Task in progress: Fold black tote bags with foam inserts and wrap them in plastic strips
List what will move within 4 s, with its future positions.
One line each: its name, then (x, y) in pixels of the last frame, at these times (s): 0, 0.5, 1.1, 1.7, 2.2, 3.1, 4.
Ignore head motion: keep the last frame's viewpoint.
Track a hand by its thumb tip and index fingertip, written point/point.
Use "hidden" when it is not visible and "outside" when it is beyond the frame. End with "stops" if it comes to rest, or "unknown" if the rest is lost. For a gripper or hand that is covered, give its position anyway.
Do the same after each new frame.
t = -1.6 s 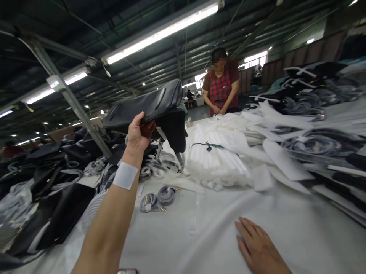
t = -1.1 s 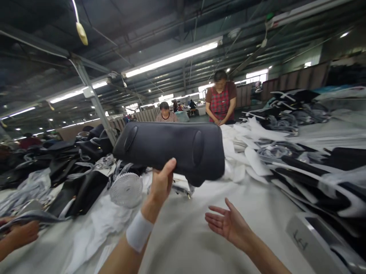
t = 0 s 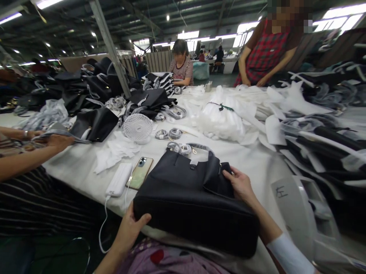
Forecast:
black tote bag: (193, 198) (201, 198) (200, 200) (201, 199) (201, 184) (188, 183) (194, 192)
left hand: (149, 211)/(144, 196) (148, 179)/(157, 183) (171, 170)/(170, 168) (176, 169)/(177, 171) (183, 164)/(182, 165) (175, 157)/(180, 157) (172, 165)/(172, 166)
right hand: (221, 171)/(221, 166) (233, 173)/(233, 173) (233, 182)/(233, 170) (233, 184)/(232, 182) unknown

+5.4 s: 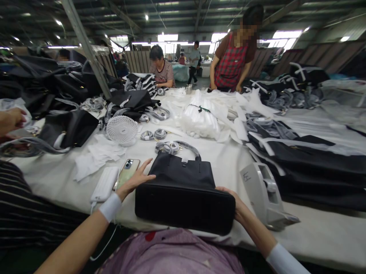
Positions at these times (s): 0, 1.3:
left hand: (156, 173)/(152, 160) (154, 185)/(151, 183)
right hand: (219, 194)/(216, 191) (210, 187)/(213, 191)

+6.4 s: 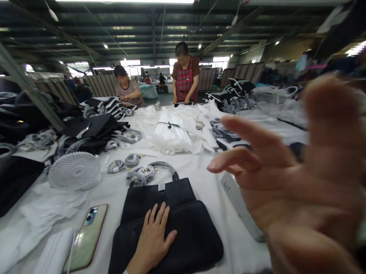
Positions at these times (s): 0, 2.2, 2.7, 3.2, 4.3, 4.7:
black tote bag: (163, 225) (168, 198) (168, 198) (166, 218) (163, 188) (163, 188)
coiled wrapped shoulder strap: (143, 174) (157, 159) stops
left hand: (172, 229)/(170, 207) (159, 152)/(157, 150) (138, 200)/(132, 189) (130, 206)/(128, 195) unknown

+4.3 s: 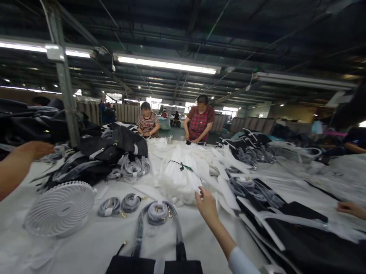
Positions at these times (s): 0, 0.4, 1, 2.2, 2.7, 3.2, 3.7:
black tote bag: (156, 266) (156, 266) outside outside outside outside outside
white foam insert roll: hidden (192, 188) outside hidden hidden hidden hidden
right hand: (197, 192)/(198, 188) (189, 195)/(190, 197) outside unknown

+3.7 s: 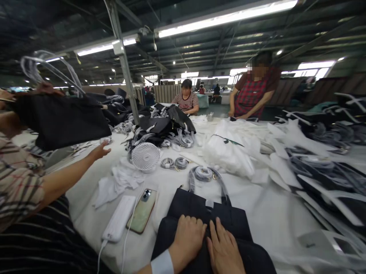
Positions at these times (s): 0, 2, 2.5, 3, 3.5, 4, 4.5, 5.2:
black tote bag: (209, 236) hidden (244, 247) (230, 244) (233, 240) (228, 234) (234, 253) (233, 258)
translucent plastic strip: (171, 216) (171, 216) (171, 216) (171, 216) (172, 212) (153, 185) (150, 191) (146, 202)

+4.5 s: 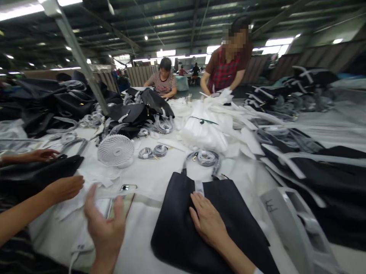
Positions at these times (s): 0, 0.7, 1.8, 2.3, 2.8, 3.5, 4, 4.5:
black tote bag: (209, 225) (208, 230) (181, 203) stops
translucent plastic strip: (126, 185) (121, 197) (247, 215) (247, 214) (246, 217) (248, 228) (247, 218) (243, 216)
right hand: (192, 209)/(191, 195) (255, 239)/(265, 227) (260, 204)/(247, 209) (260, 200)/(269, 218) unknown

